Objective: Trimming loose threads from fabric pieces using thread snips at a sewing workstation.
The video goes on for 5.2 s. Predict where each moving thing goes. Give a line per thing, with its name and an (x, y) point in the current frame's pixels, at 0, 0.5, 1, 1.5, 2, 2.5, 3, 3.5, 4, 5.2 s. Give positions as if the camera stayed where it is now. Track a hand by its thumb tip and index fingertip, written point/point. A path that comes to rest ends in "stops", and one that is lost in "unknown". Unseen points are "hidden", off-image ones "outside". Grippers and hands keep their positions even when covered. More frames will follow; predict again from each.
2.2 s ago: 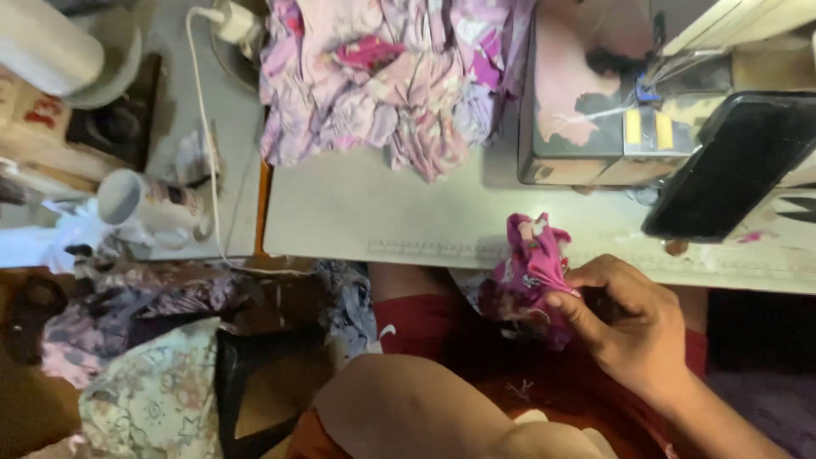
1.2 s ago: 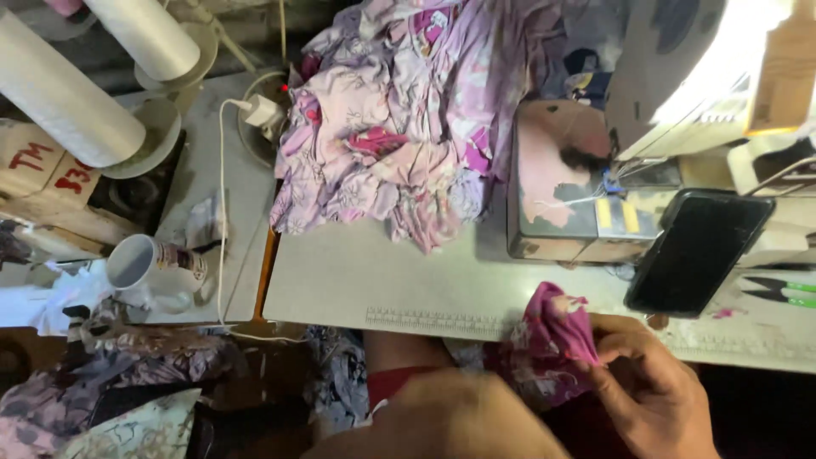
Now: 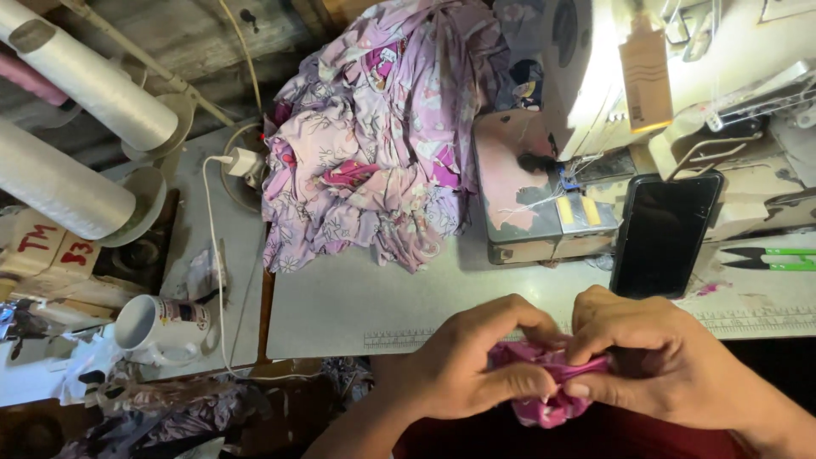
magenta cartoon-print fabric piece: (542, 380) (548, 376) (559, 405) (549, 366) (470, 280) (533, 261) (528, 267) (527, 263) (518, 239) (502, 240)
left hand: (551, 389)/(556, 337) (523, 378)/(513, 367) (544, 340)/(571, 341) (532, 360)/(515, 336) (491, 154)/(486, 163) (540, 169)/(536, 142) (544, 166)/(548, 142) (539, 164)/(548, 139) (548, 116)/(542, 112) (428, 280)/(450, 198)
right hand: (568, 393)/(566, 377) (592, 384)/(631, 404) (583, 401)/(586, 416) (621, 389)/(638, 395) (525, 287)/(522, 290) (597, 295)/(597, 288) (580, 306)/(584, 293) (578, 312)/(581, 294) (586, 259)/(576, 256) (587, 290)/(602, 274)

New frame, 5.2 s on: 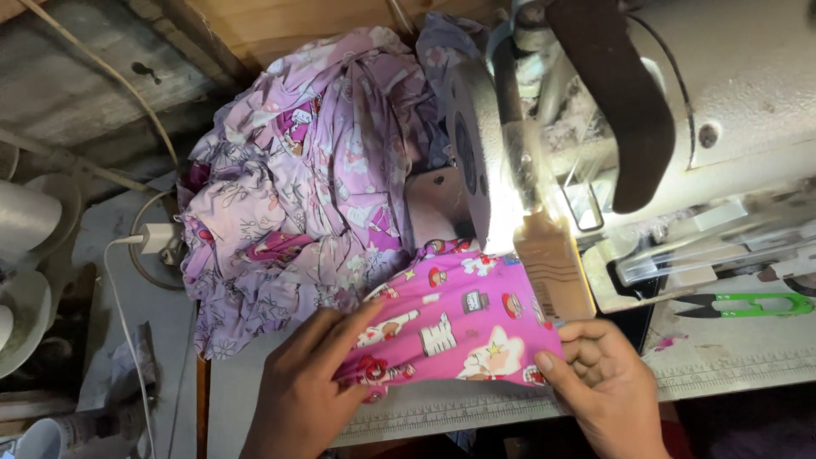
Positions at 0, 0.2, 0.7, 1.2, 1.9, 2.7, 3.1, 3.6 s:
magenta cartoon-print fabric piece: (446, 321) (445, 312) (442, 324) (437, 350) (455, 315) (465, 349) (450, 317) (416, 331)
left hand: (367, 382)/(377, 298) (365, 344)/(370, 292) (349, 337)/(350, 350) (324, 352)/(313, 394) (500, 304)/(505, 280) (417, 418)/(416, 342) (375, 336)/(379, 312) (335, 309)/(336, 303)
right hand: (543, 360)/(557, 340) (536, 348)/(572, 343) (546, 350)/(574, 352) (545, 363)/(567, 357) (553, 362)/(569, 357) (561, 391)/(580, 380) (543, 359)/(561, 347) (532, 332)/(554, 327)

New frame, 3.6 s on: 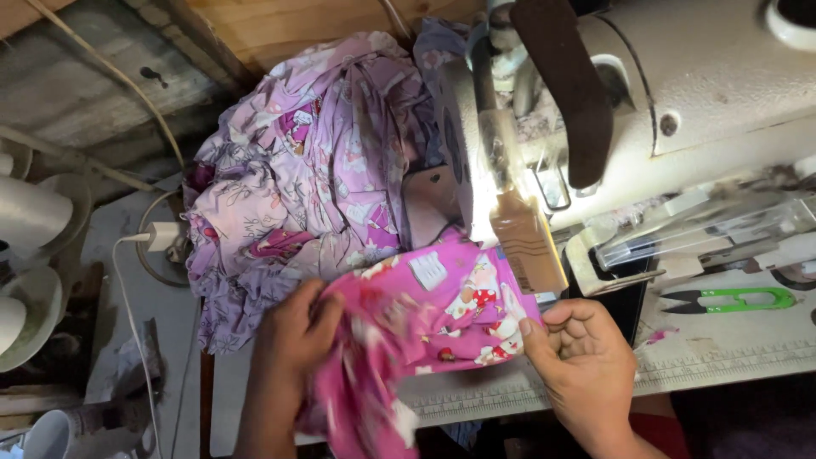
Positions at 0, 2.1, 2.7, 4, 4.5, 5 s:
magenta cartoon-print fabric piece: (414, 325) (375, 312) (381, 325) (379, 337) (374, 341) (380, 348)
green thread snips: (728, 301) (723, 291) (471, 314) (466, 367) (464, 361) (509, 394)
left hand: (336, 304)/(337, 298) (466, 314)/(428, 309) (416, 320)/(418, 327) (429, 328)/(435, 324) (439, 348)/(446, 346) (470, 374)/(447, 361)
right hand: (527, 327)/(548, 321) (729, 299)/(725, 268) (471, 307)/(503, 325) (469, 358)/(479, 340) (469, 353)/(484, 351) (513, 384)/(492, 357)

